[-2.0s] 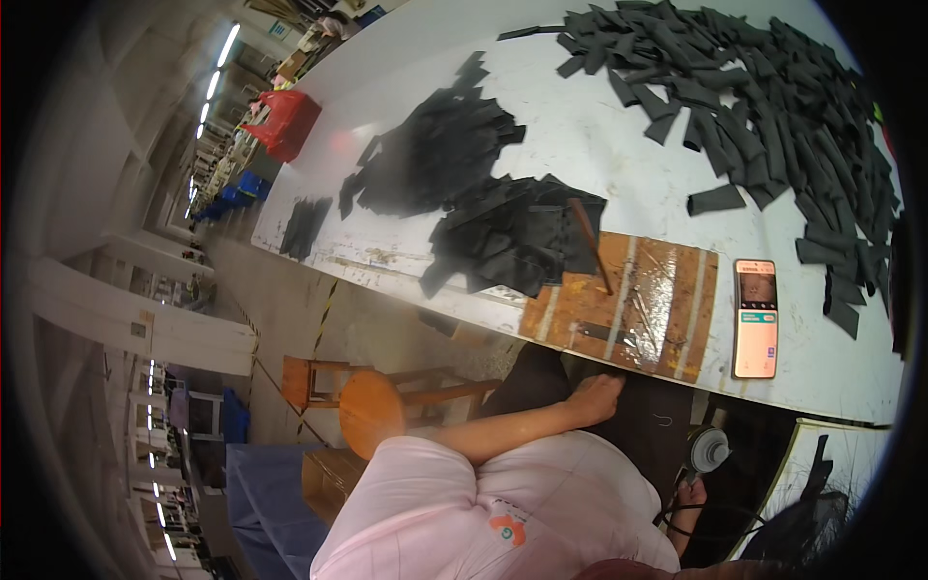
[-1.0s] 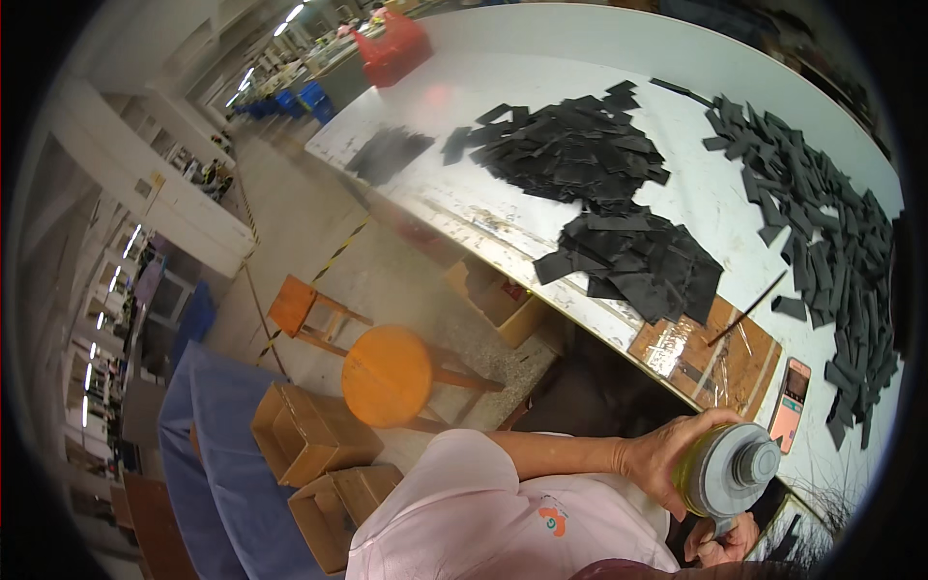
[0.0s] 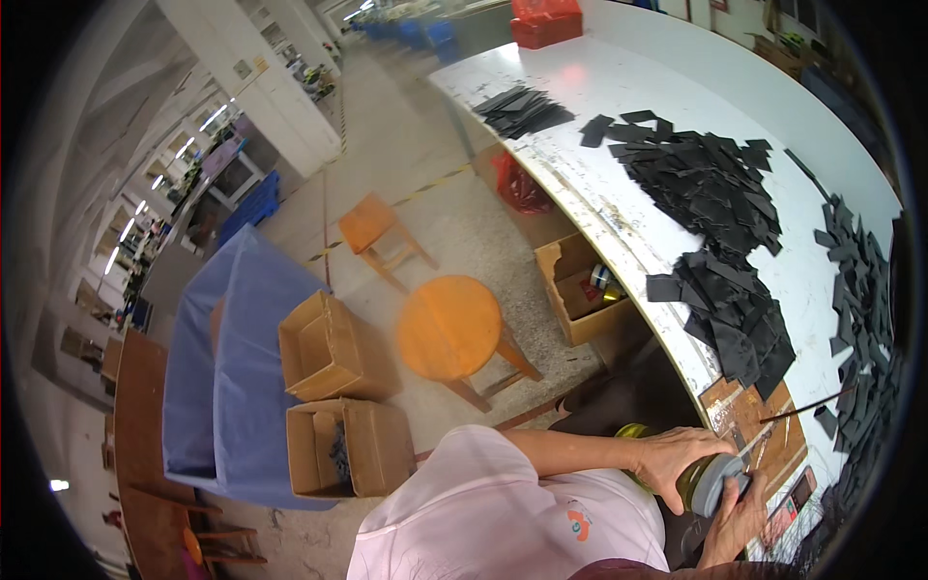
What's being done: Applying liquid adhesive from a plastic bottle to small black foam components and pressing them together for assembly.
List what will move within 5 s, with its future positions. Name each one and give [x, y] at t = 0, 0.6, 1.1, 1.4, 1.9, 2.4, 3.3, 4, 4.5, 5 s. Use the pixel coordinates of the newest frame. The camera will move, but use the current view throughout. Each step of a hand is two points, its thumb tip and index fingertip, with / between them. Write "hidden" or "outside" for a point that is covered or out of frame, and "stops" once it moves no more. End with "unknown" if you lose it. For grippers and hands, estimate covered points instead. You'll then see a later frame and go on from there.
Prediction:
yellow-green plastic bottle with grey top: [687, 473] [685, 473] [679, 470] [686, 471] [688, 468] [691, 467] [681, 435] [653, 448] [646, 449] [643, 448]
small grey bottle cap: [737, 483] [726, 488] [708, 480] [712, 481] [718, 477] [721, 475] [777, 458] stops
left hand: [673, 509]/[730, 453] [668, 505]/[725, 452] [655, 499]/[713, 450] [656, 497]/[714, 451] [660, 497]/[714, 449] [664, 495]/[717, 447] [654, 464]/[706, 412] [632, 473]/[676, 426] [625, 472]/[669, 424] [622, 471]/[667, 424]
right hand: [742, 476]/[752, 472] [735, 478]/[739, 477] [704, 491]/[721, 474] [710, 490]/[731, 477] [713, 489]/[732, 470] [711, 487]/[731, 471] [761, 455]/[742, 439] [715, 436]/[697, 440] [707, 437]/[691, 442] [695, 437]/[685, 444]

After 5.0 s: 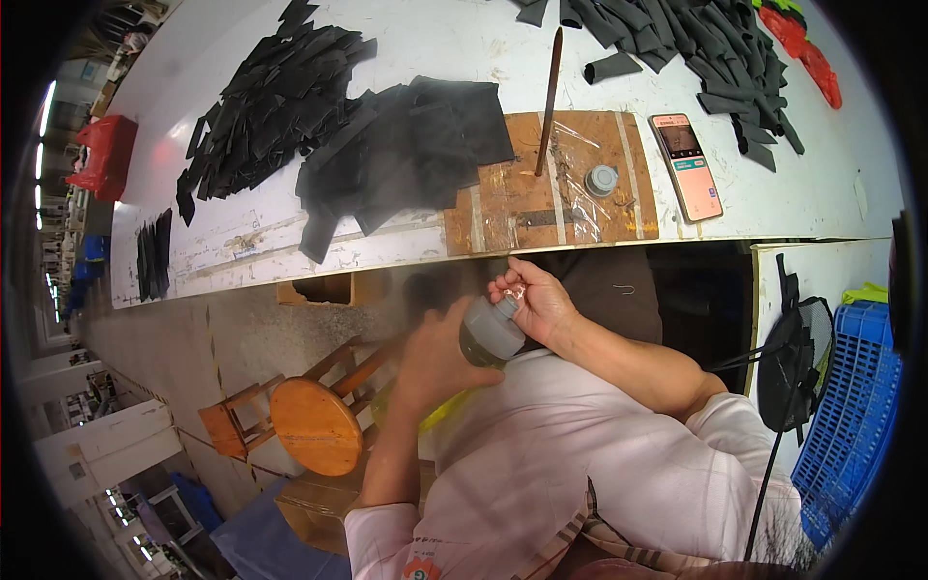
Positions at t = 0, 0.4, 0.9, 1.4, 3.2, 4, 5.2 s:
yellow-green plastic bottle with grey top: [480, 342] [471, 353] [460, 358] [459, 359] [456, 357] [446, 355] [458, 360]
left hand: [494, 377]/[470, 299] [481, 392]/[464, 306] [477, 392]/[459, 310] [481, 393]/[462, 315] [478, 387]/[461, 309] [470, 383]/[449, 306] [489, 373]/[456, 299]
right hand: [513, 258]/[513, 277] [505, 264]/[523, 283] [310, 95]/[335, 108] [283, 137]/[313, 144] [315, 13]/[325, 40] [350, 130]/[344, 121] [484, 242]/[496, 268]

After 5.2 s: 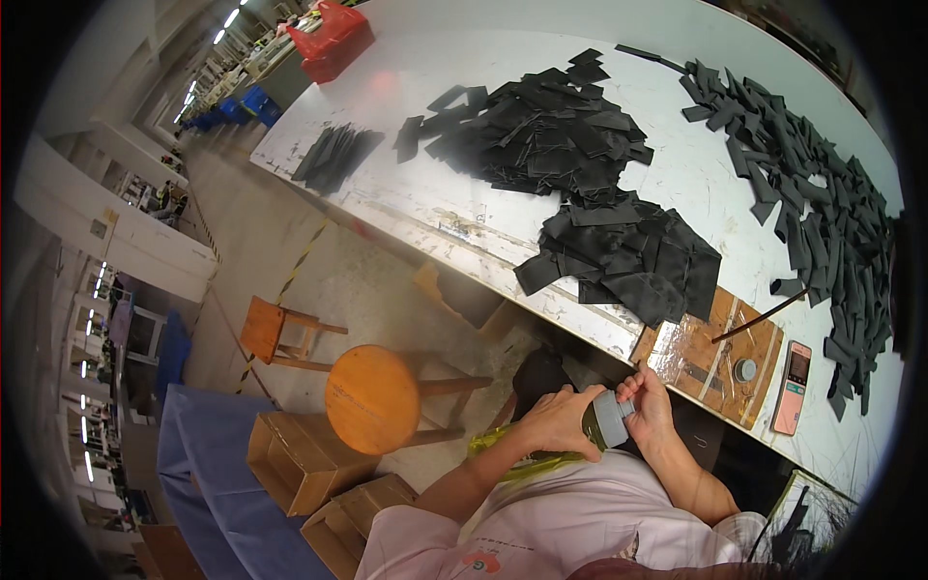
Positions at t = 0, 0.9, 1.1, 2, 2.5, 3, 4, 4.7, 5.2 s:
yellow-green plastic bottle with grey top: [574, 434] [551, 440] [550, 439] [547, 424] [545, 414] [547, 412] [558, 416] [551, 432] [554, 422]
left hand: [593, 457]/[602, 389] [591, 456]/[596, 393] [588, 457]/[597, 390] [569, 456]/[596, 386] [565, 441]/[584, 382] [565, 439]/[588, 376] [566, 449]/[578, 380] [569, 451]/[568, 400] [549, 459]/[569, 382]
right hand: [645, 360]/[642, 384] [640, 360]/[641, 381] [644, 358]/[645, 380] [654, 26]/[653, 27] [486, 45]/[508, 59] [592, 79]/[597, 82] [624, 340]/[611, 364] [608, 359]/[609, 378] [620, 347]/[628, 369]

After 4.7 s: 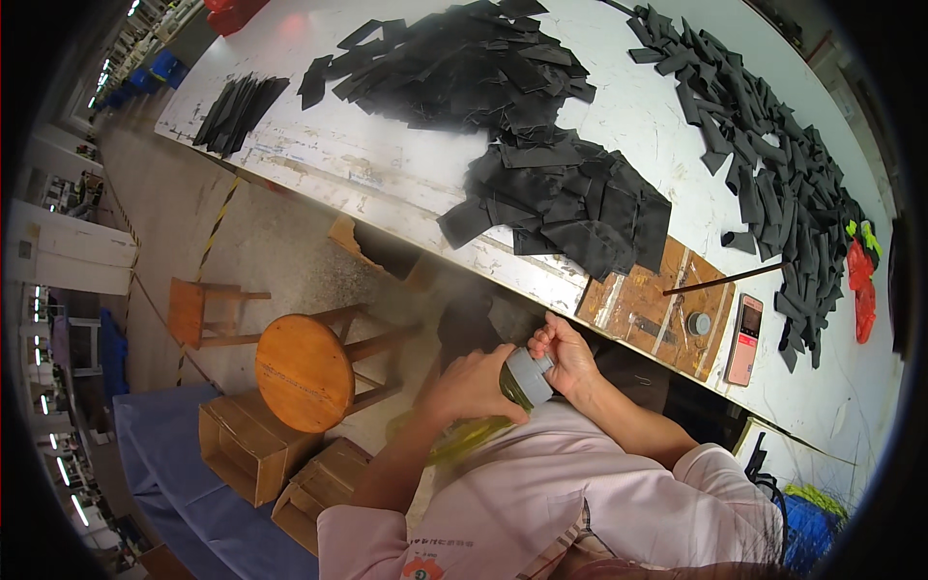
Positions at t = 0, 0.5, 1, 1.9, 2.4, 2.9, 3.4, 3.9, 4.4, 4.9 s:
yellow-green plastic bottle with grey top: [497, 397] [500, 390] [482, 386] [480, 379] [496, 361] [526, 370] [575, 396] [593, 399] [604, 394] [610, 397]
left hand: [520, 417]/[511, 360] [500, 429]/[511, 345] [495, 419]/[507, 339] [495, 406]/[506, 336] [495, 401]/[507, 322] [518, 408]/[534, 326] [560, 429]/[592, 355] [571, 432]/[608, 357] [588, 427]/[622, 355] [592, 430]/[626, 356]
right hand: [550, 313]/[553, 333] [565, 302]/[575, 327] outside outside [583, 21]/[592, 14] [624, 340]/[621, 333] [657, 374]/[638, 381] [677, 393]/[674, 385] [717, 375]/[717, 364] [681, 337]/[697, 310]

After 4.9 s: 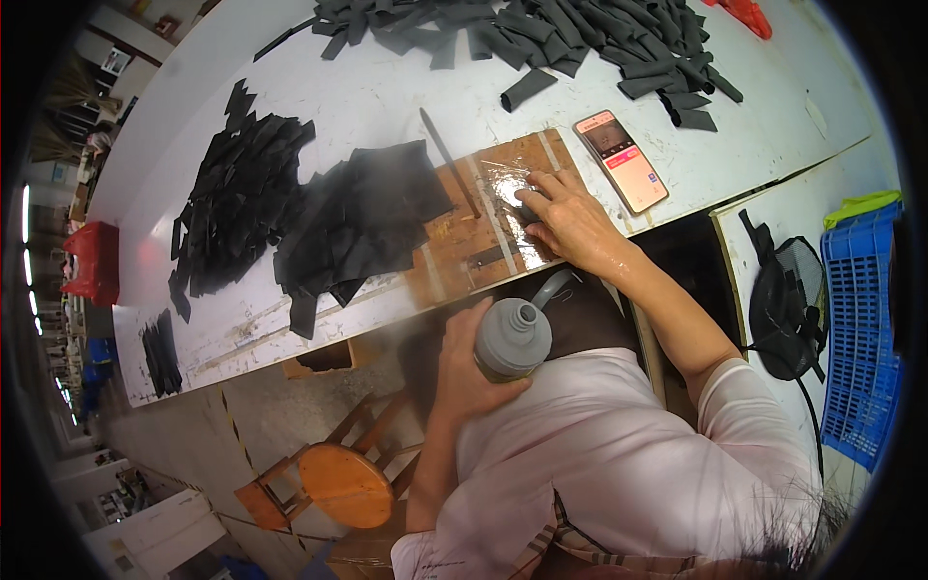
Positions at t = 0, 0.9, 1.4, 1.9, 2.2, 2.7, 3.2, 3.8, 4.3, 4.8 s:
yellow-green plastic bottle with grey top: [508, 344] [500, 346] [502, 342] [480, 365] [474, 370] [471, 371] [468, 382] [450, 402] [445, 402] [442, 392]
left hand: [524, 380]/[486, 301] [517, 383]/[483, 303] [515, 382]/[486, 299] [498, 398]/[469, 325] [492, 401]/[462, 331] [488, 400]/[458, 332] [483, 417]/[453, 342] [471, 435]/[436, 363] [465, 435]/[430, 366] [460, 427]/[423, 358]
right hand: [535, 229]/[524, 194] [518, 254]/[508, 288] [533, 242]/[514, 269] [495, 271]/[497, 297] [488, 278]/[491, 304] [482, 288]/[489, 309] [498, 283]/[502, 306] [282, 309]/[278, 313] [244, 292]/[234, 301] [342, 175]/[333, 169]

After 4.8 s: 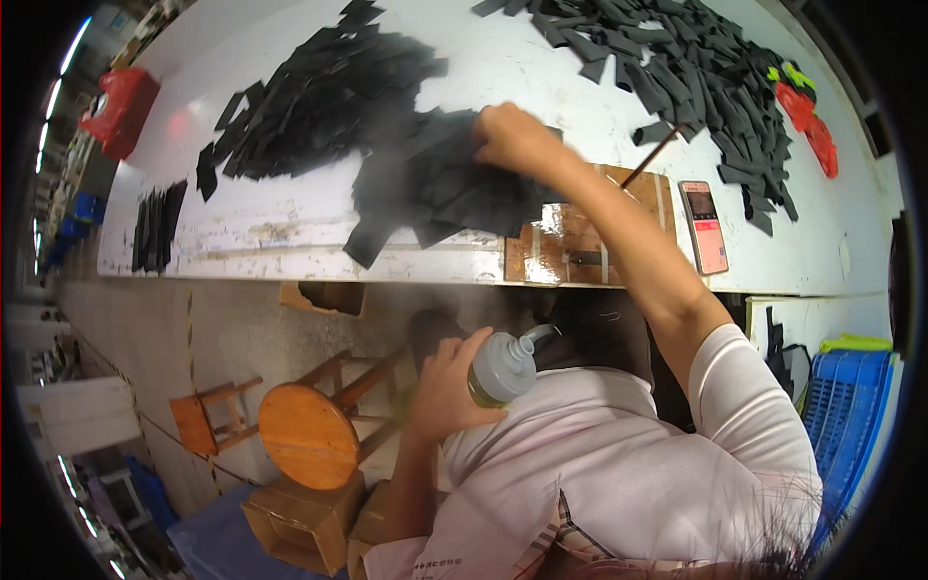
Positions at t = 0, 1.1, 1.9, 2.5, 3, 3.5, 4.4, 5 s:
yellow-green plastic bottle with grey top: [496, 373] [564, 351] [595, 356] [624, 354] [705, 398] [711, 375] hidden hidden
small grey bottle cap: hidden [590, 333] [616, 348] [647, 349] [705, 411] [716, 390] hidden hidden
left hand: [500, 413]/[489, 332] [562, 393]/[570, 306] [588, 396]/[605, 312] [610, 394]/[632, 309] [684, 420]/[734, 353] [687, 386]/[728, 339] [531, 238]/[528, 218] [520, 189]/[521, 180]
right hand: [482, 125]/[474, 114] [604, 351]/[600, 327] [632, 367]/[631, 334] [654, 368]/[664, 328] [716, 421]/[736, 394] [706, 412]/[704, 405] [610, 293]/[611, 299] [634, 326]/[634, 330]

